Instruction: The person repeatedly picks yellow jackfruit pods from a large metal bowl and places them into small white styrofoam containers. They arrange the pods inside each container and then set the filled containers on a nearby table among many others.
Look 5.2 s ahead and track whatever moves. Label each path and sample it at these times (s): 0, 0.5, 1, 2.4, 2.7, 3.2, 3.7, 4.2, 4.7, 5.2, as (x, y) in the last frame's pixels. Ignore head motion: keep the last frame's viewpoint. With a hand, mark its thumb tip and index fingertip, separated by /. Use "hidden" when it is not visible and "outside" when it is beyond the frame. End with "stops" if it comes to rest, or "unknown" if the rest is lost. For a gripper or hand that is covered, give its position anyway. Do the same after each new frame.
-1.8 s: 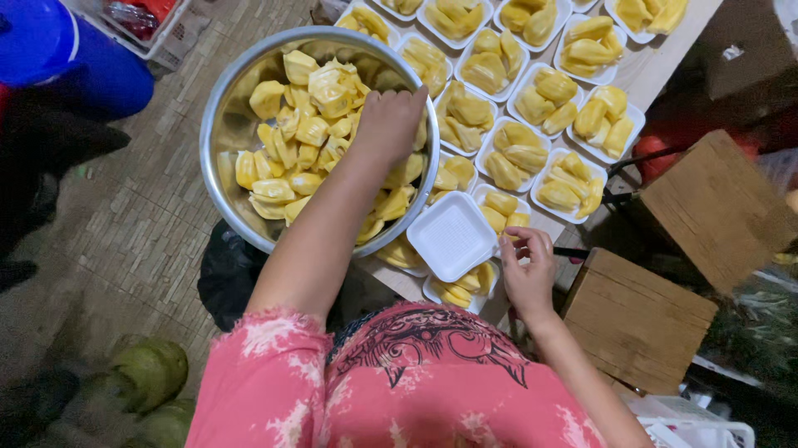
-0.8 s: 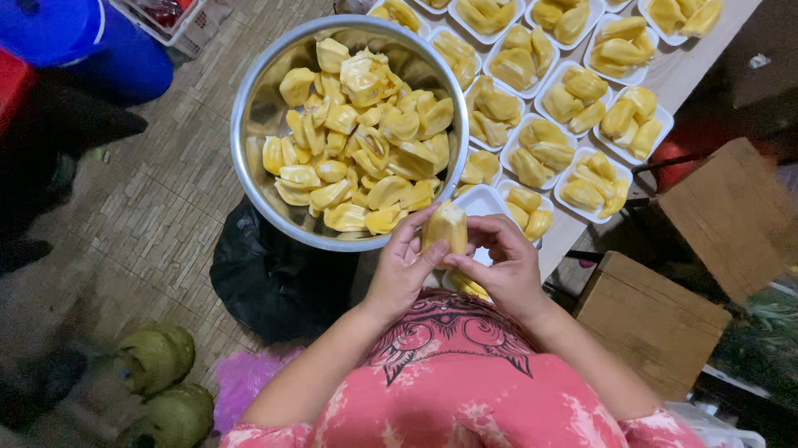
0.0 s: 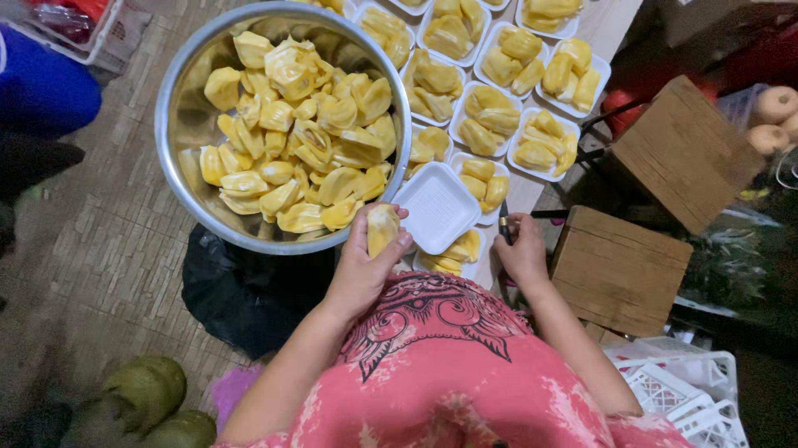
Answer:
black-handled knife: (505, 227) (516, 198) (287, 254) (177, 182) (290, 200) (448, 225) (496, 251) (490, 251) (482, 251) (482, 251)
broad yellow jackfruit pod: (382, 230) (339, 233) (281, 233) (216, 255) (188, 259) (261, 250) (390, 211) (421, 237) (471, 208) (471, 205)
left hand: (407, 236)/(392, 208) (361, 235)/(341, 209) (295, 244)/(271, 214) (233, 260)/(206, 236) (210, 261)/(195, 238) (254, 261)/(282, 211) (404, 222)/(385, 195) (429, 237)/(415, 216) (405, 234)/(382, 230) (410, 230)/(400, 229)
right hand: (497, 235)/(509, 215) (505, 217)/(504, 192) (296, 262)/(275, 219) (192, 194)/(178, 161) (203, 163)/(207, 128) (448, 188)/(455, 157) (479, 259)/(513, 232) (473, 243)/(486, 212) (468, 216)/(480, 190) (467, 212)/(477, 185)

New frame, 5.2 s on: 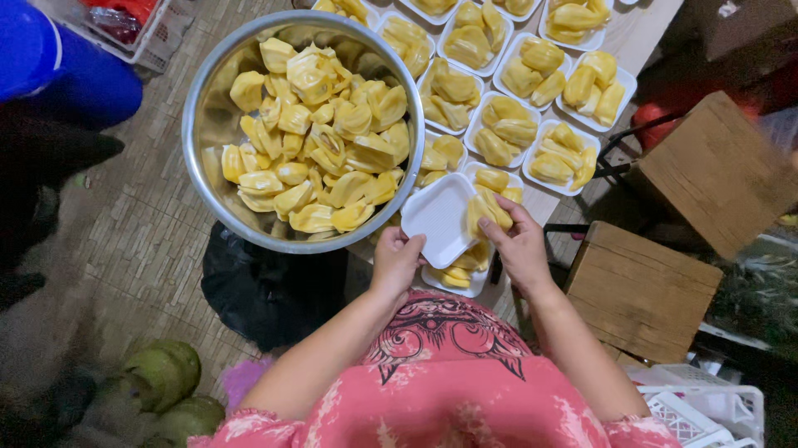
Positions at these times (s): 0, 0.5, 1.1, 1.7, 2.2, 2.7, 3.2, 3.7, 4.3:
white styrofoam tray: (444, 220) (401, 236) (334, 248) (291, 289) (267, 292) (261, 258) (260, 272) (257, 270) (283, 259)
broad yellow jackfruit pod: (486, 213) (398, 222) (336, 236) (292, 276) (265, 279) (258, 239) (254, 256) (249, 255) (282, 239)
yellow jackfruit pod: hidden hidden hidden hidden hidden (230, 275) (244, 282) (239, 282) (266, 263)
yellow jackfruit pod: hidden hidden hidden hidden hidden hidden hidden (259, 139) (257, 299)
left hand: (423, 234)/(414, 233) (365, 231)/(372, 197) (281, 257)/(297, 225) (242, 301)/(259, 275) (211, 308)/(230, 280) (214, 290)/(220, 265) (218, 292)/(218, 273) (209, 291)/(210, 268) (239, 270)/(246, 254)
right hand: (482, 220)/(494, 193) (399, 236)/(404, 218) (337, 253)/(337, 214) (311, 213)/(301, 190) (309, 200)/(282, 197) (236, 292)/(246, 279) (266, 151)/(238, 138) (268, 151)/(242, 132) (278, 294)/(248, 289)

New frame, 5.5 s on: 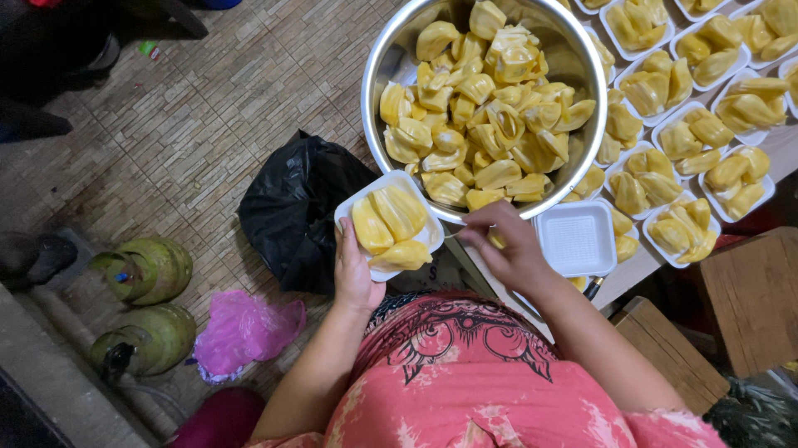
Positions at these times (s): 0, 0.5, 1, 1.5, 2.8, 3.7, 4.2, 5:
white styrofoam tray: (389, 225) (327, 216) (186, 249) (330, 225) (442, 214) (471, 215) (490, 218) (626, 256)
broad yellow jackfruit pod: (399, 210) (332, 201) (174, 232) (342, 209) hidden hidden hidden hidden
yellow jackfruit pod: (370, 227) (309, 224) (163, 265) (307, 227) hidden hidden hidden hidden
yellow jackfruit pod: (401, 256) (346, 241) (219, 270) (348, 258) (438, 253) (466, 253) (480, 260) (604, 282)
large yellow jackfruit pod: hidden hidden hidden (499, 182) (449, 203) (497, 207) (501, 214) (642, 253)
left hand: (342, 221)/(348, 205) (289, 211)/(290, 199) (130, 277)/(138, 238) (270, 218)/(306, 194) (407, 199)/(410, 184) (459, 199)/(439, 173) (477, 197)/(471, 172) (629, 222)/(613, 203)
right hand: (458, 234)/(462, 220) (429, 233)/(427, 230) (331, 253)/(337, 232) (510, 184)/(502, 171) (443, 231)/(447, 192) (495, 239)/(499, 219) (536, 251)/(537, 246) (656, 287)/(660, 267)

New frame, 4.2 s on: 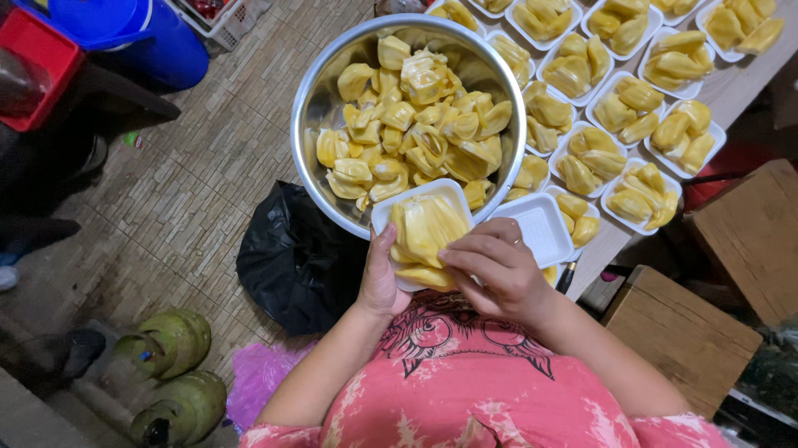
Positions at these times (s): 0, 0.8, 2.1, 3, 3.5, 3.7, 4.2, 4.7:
white styrofoam tray: (424, 234) (573, 237) (594, 191) stops
white styrofoam tray: (534, 231) (534, 231) (534, 231) (388, 260) (320, 281) (328, 276) (389, 224) (350, 254)
yellow jackfruit pod: (425, 276) (560, 267) (583, 210) stops
large yellow jackfruit pod: (430, 229) (588, 232) (609, 189) stops
yellow jackfruit pod: hidden hidden hidden hidden hidden (392, 197) (373, 223) (321, 271)
left hand: (397, 220)/(395, 196) (553, 208)/(542, 190) (570, 147)/(569, 132) (370, 264)/(363, 249) (300, 291)/(297, 273) (291, 284)/(292, 257) (338, 229)/(355, 207) (330, 258)/(326, 242)
right hand: (446, 264)/(443, 260) (609, 261)/(610, 240) (574, 236)/(587, 229) (436, 227)/(441, 217) (384, 214)/(376, 217) (405, 212)/(379, 192) (377, 235)/(386, 224) (342, 289)/(340, 258)

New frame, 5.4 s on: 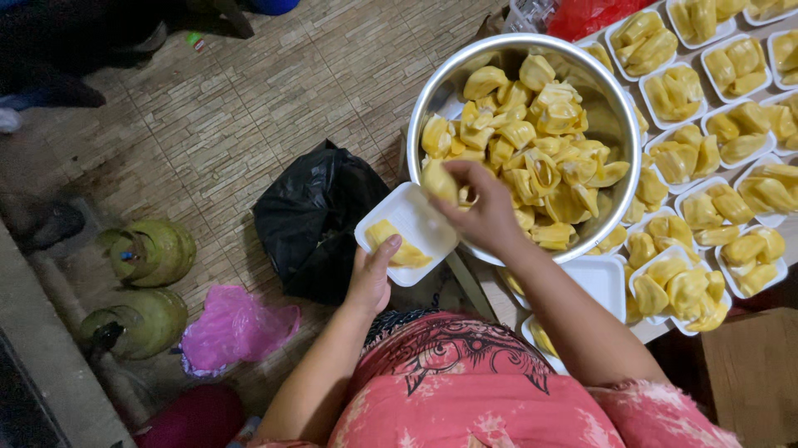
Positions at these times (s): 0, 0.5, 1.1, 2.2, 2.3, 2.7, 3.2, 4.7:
white styrofoam tray: (407, 233) (396, 230) (389, 233) (398, 217) (399, 218) (396, 219) (388, 224) (398, 227)
yellow jackfruit pod: (394, 244) (376, 237) (361, 234) (378, 224) (381, 227) (376, 225) (371, 231) (376, 223)
yellow jackfruit pod: (439, 182) (397, 232) (385, 230) (398, 217) (400, 219) (395, 217) (389, 221) (396, 216)
yellow jackfruit pod: hidden hidden (430, 144) (417, 203) (419, 205) (426, 188) (401, 199) (418, 208)
left hand: (402, 233)/(393, 215) (391, 230)/(389, 214) (393, 240)/(355, 213) (422, 223)/(363, 200) (422, 228)/(363, 202) (414, 222)/(357, 208) (409, 225)/(352, 214) (407, 226)/(368, 204)
right hand: (428, 201)/(443, 166) (403, 232)/(395, 221) (437, 150)/(426, 131) (415, 217)/(414, 181) (418, 218)/(416, 186) (429, 198)/(449, 168) (402, 216)/(414, 204) (416, 265)/(413, 236)

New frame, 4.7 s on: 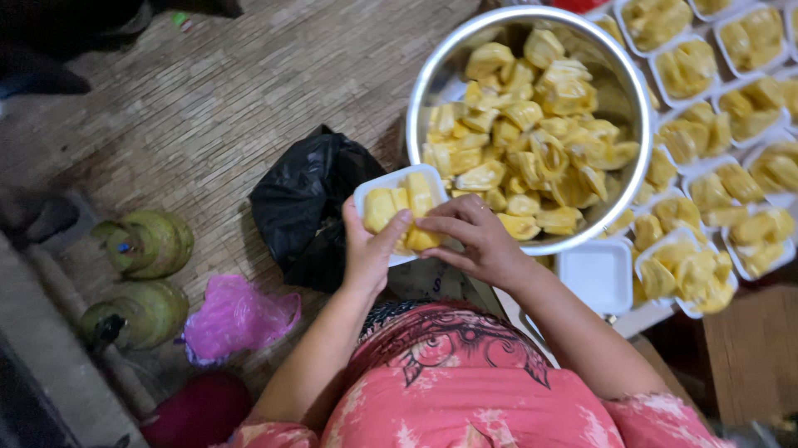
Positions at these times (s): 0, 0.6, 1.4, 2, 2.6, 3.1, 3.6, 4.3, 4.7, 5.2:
white styrofoam tray: (401, 214) (540, 261) (740, 233) (737, 224) stops
white styrofoam tray: (594, 276) (594, 276) (594, 276) (594, 276) (589, 271) (517, 264) (378, 243) (450, 213) (440, 214) (391, 216)
yellow jackfruit pod: (378, 210) (523, 248) hidden hidden hidden hidden hidden hidden hidden hidden
yellow jackfruit pod: (399, 203) (544, 250) hidden hidden hidden hidden hidden hidden hidden hidden
yellow jackfruit pod: (421, 194) (568, 256) (764, 239) (759, 228) stops
yellow jackfruit pod: (424, 236) (555, 298) (735, 258) (733, 249) stops
yellow jackfruit pod: hidden hidden hidden hidden hidden hidden (457, 192) (461, 197) (420, 220) (373, 220)
left hand: (411, 212)/(369, 191) (559, 274)/(518, 218) outside/(741, 190) outside/(754, 181) (567, 253)/(569, 237) (520, 254)/(509, 228) (371, 231)/(366, 219) (400, 186)/(437, 175) (448, 225)/(413, 192) (407, 223)/(376, 197)
right hand: (421, 253)/(418, 224) (578, 307)/(578, 282) (728, 273)/(738, 265) (744, 274)/(760, 267) (612, 284)/(626, 281) (552, 271)/(565, 260) (467, 193)/(452, 184) (463, 226)/(479, 216) (427, 254)/(436, 245) (393, 234)/(388, 217)

